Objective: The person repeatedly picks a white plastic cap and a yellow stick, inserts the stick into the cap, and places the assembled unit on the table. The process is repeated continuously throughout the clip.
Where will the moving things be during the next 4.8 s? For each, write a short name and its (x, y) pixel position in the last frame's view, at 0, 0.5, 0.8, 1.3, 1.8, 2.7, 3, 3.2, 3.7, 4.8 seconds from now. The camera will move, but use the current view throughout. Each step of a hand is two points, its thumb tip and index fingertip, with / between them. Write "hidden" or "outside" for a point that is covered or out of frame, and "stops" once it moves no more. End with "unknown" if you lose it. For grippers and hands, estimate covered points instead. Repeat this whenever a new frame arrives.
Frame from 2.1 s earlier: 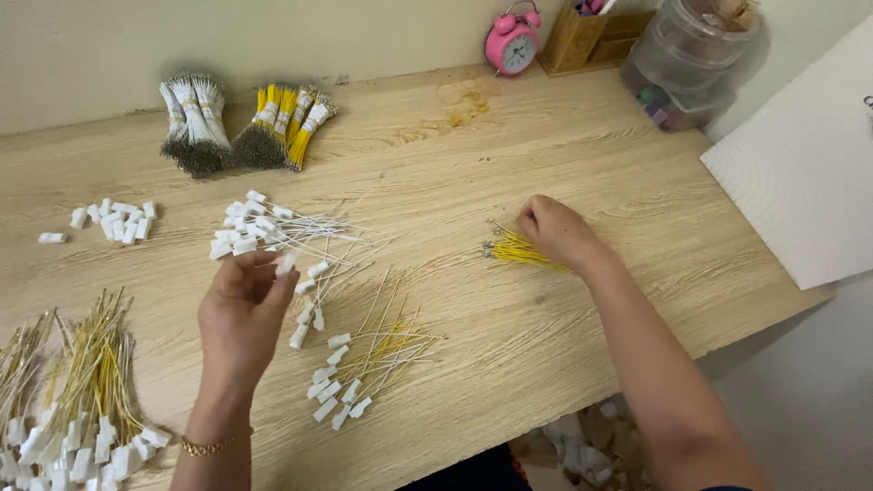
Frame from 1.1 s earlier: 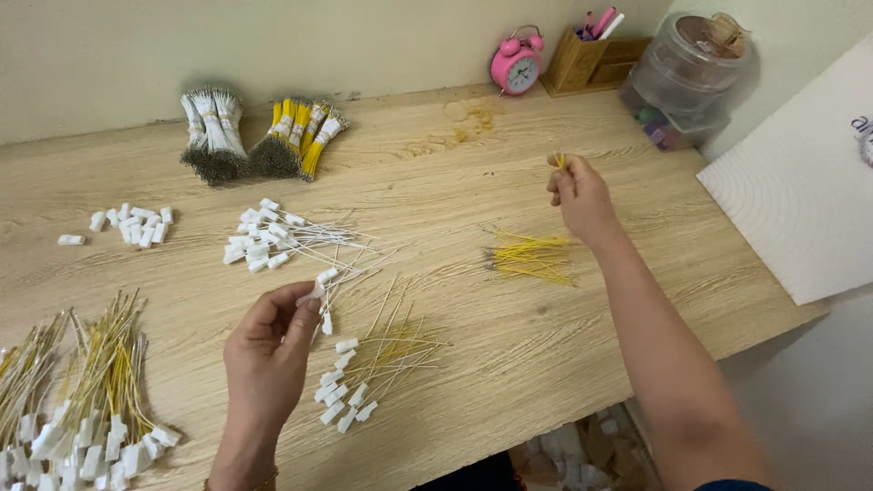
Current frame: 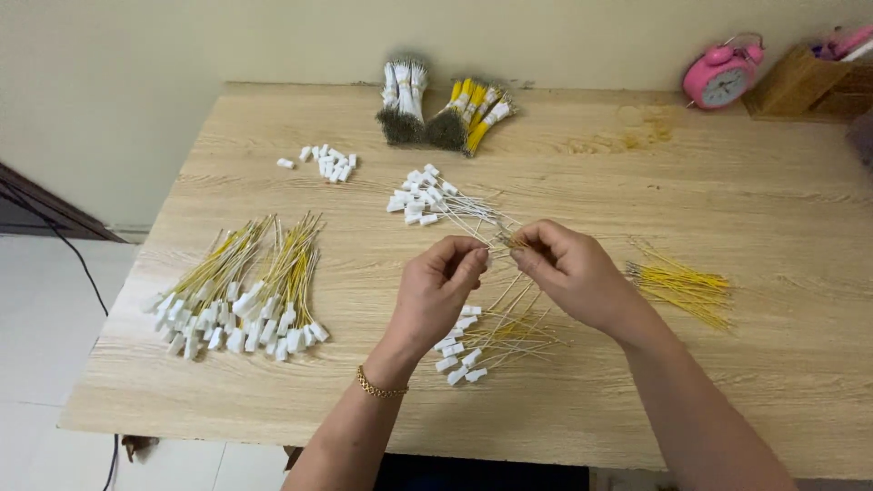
small bunch of yellow wires: (520, 245) (533, 254) (530, 251) (522, 256) (513, 258) (498, 308) (514, 267) (528, 254) (524, 265) (518, 271)
white plastic cap with wire: (482, 251) (481, 257) (474, 252) (473, 254) (469, 261) (470, 305) stops
white plastic cap with wire: (469, 249) (469, 249) (469, 249) (469, 249) (469, 249) (469, 249) (451, 248) (452, 239) (472, 258) (478, 272)
left hand: (482, 254)/(487, 257) (468, 254)/(477, 247) (456, 250)/(470, 245) (456, 253)/(468, 242) (455, 261)/(464, 252) (456, 289)/(454, 279) (453, 252)/(449, 245) (452, 244)/(446, 234) (472, 264)/(478, 258) (462, 265)/(470, 261)
right hand: (514, 259)/(513, 253) (505, 262)/(502, 258) (506, 256)/(502, 253) (500, 259)/(502, 262) (494, 262)/(497, 264) (491, 315)/(492, 323) (506, 269)/(498, 271) (518, 262)/(522, 263) (499, 275)/(500, 275) (497, 275)/(498, 275)

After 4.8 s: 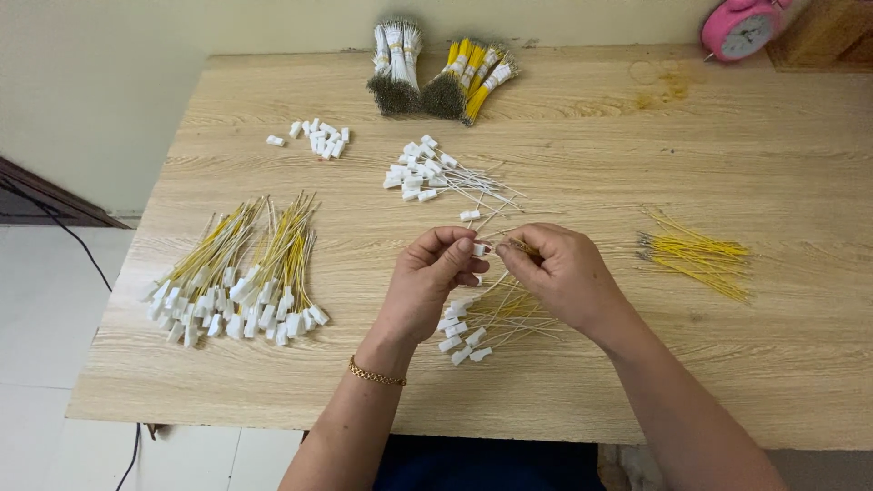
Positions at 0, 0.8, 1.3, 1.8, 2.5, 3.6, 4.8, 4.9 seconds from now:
small bunch of yellow wires: (522, 247) (517, 243) (505, 253) (517, 251) (516, 255) (517, 249) (504, 270) (500, 272)
white plastic cap with wire: (480, 250) (481, 250) (484, 261) (469, 281) (469, 281) hidden hidden hidden
white plastic cap with wire: (469, 215) (469, 215) (469, 215) (464, 210) (474, 257) (473, 257) (478, 278) (472, 280)
left hand: (464, 243)/(473, 238) (465, 244)/(473, 240) (471, 258)/(476, 255) (469, 216)/(464, 211) (474, 258)/(475, 256) (457, 247)/(474, 238) (453, 272)/(438, 250) (448, 270)/(439, 255)
right hand: (501, 252)/(502, 252) (497, 249)/(508, 256) (494, 255)/(509, 265) (506, 252)/(499, 241) (491, 262)/(495, 260) (493, 262)/(500, 255) (497, 276)/(495, 275) (498, 279)/(487, 269)

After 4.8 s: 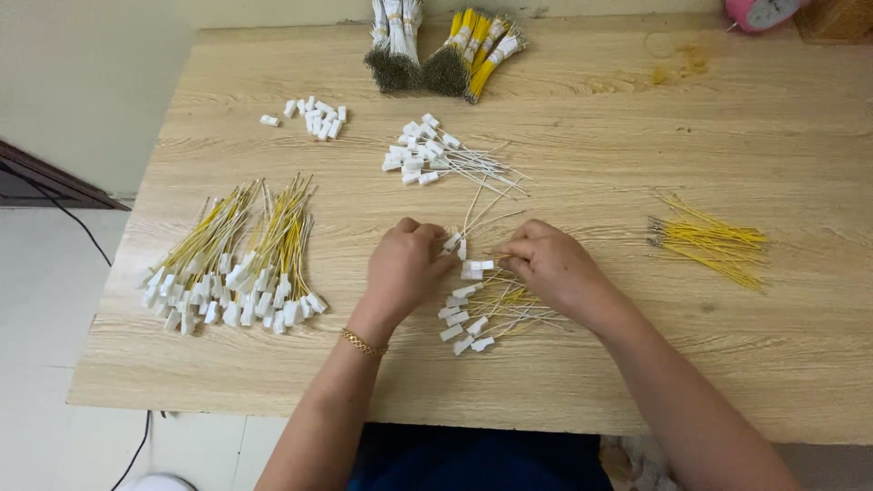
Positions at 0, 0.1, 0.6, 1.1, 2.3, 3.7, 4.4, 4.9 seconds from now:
small bunch of yellow wires: (507, 255) (504, 258) (509, 224) (516, 233) (516, 238) (521, 219) stops
white plastic cap with wire: (439, 255) (439, 253) (420, 218) (477, 230) (482, 240) (478, 280) (478, 280) hidden
white plastic cap with wire: (452, 241) (452, 241) (452, 241) hidden hidden (440, 235) (451, 224) (466, 234)
left hand: (454, 257)/(439, 235) (449, 256)/(440, 240) (426, 224)/(427, 208) (478, 237)/(481, 231) (466, 240)/(472, 224) (464, 251)/(441, 231) (454, 231)/(459, 218) (460, 237)/(467, 220)
right hand: (500, 262)/(498, 261) (501, 265)/(490, 255) (506, 231)/(510, 227) (497, 244)/(503, 244) (503, 244)/(510, 233) (508, 230)/(511, 223) (500, 237)/(498, 236) (498, 236)/(499, 230)

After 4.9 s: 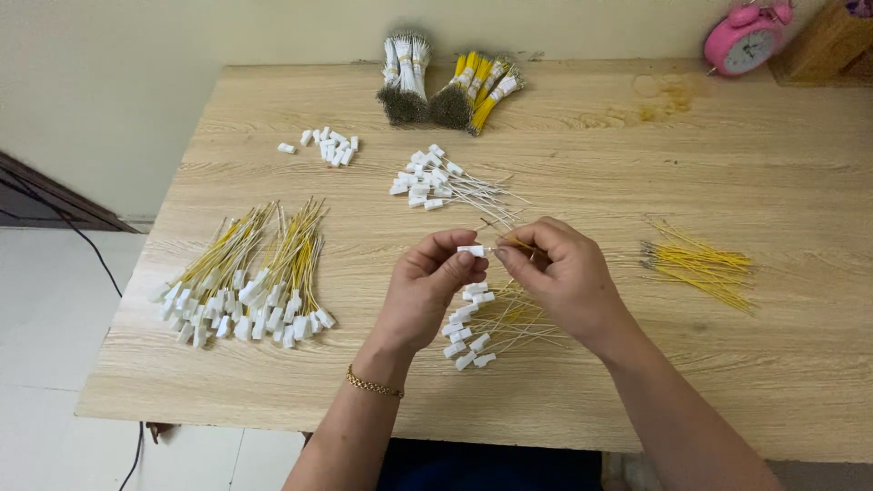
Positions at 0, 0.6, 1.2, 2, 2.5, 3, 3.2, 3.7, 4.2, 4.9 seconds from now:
small bunch of yellow wires: (520, 244) (514, 249) (509, 255) (503, 262) (504, 267) (499, 235) (489, 234) (495, 232) (488, 245) (489, 251)
white plastic cap with wire: (471, 251) (474, 254) (477, 262) (476, 263) (472, 287) (472, 287) (472, 287) (472, 287) (472, 287) hidden
white plastic cap with wire: (448, 248) (448, 248) (448, 248) (448, 248) (437, 243) (440, 244) (440, 235) (434, 235) (459, 247) (466, 250)
left hand: (465, 255)/(471, 238) (465, 256)/(475, 245) (472, 261)/(483, 252) (466, 265)/(474, 257) (443, 254)/(430, 233) (453, 251)/(453, 242) (452, 245)/(457, 237) (430, 240)/(437, 229) (445, 249)/(456, 241) (456, 254)/(464, 247)
right hand: (501, 253)/(502, 249) (502, 258)/(506, 251) (498, 263)/(503, 260) (488, 265)/(495, 266) (496, 272)/(491, 269) (496, 241)/(494, 239) (485, 241)/(481, 236) (484, 241)/(480, 235) (477, 252)/(480, 243) (479, 254)/(485, 252)

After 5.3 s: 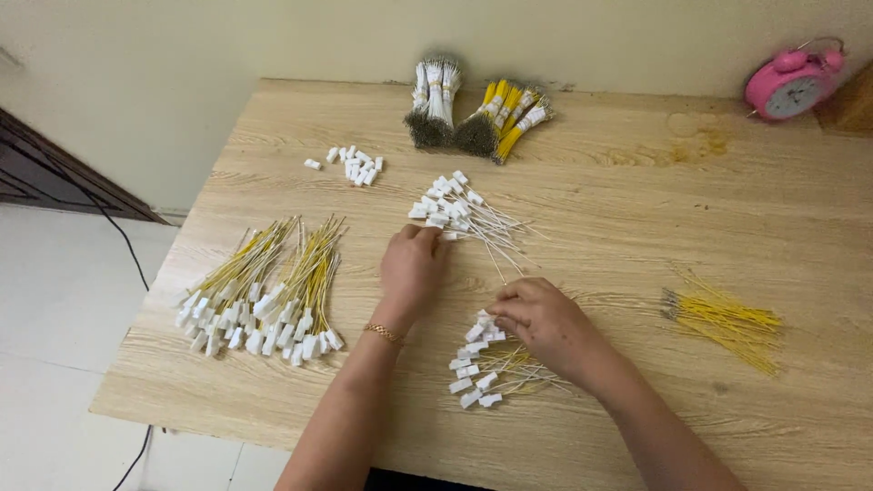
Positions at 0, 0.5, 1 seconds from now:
small bunch of yellow wires: (499, 306) (514, 272) (509, 284)
white plastic cap with wire: (449, 235) (454, 257) (473, 290)
left hand: (445, 242)/(439, 234) (456, 261)/(451, 255) (463, 289)/(470, 278)
right hand: (496, 324)/(490, 315) (513, 278)/(509, 272) (503, 291)/(506, 282)

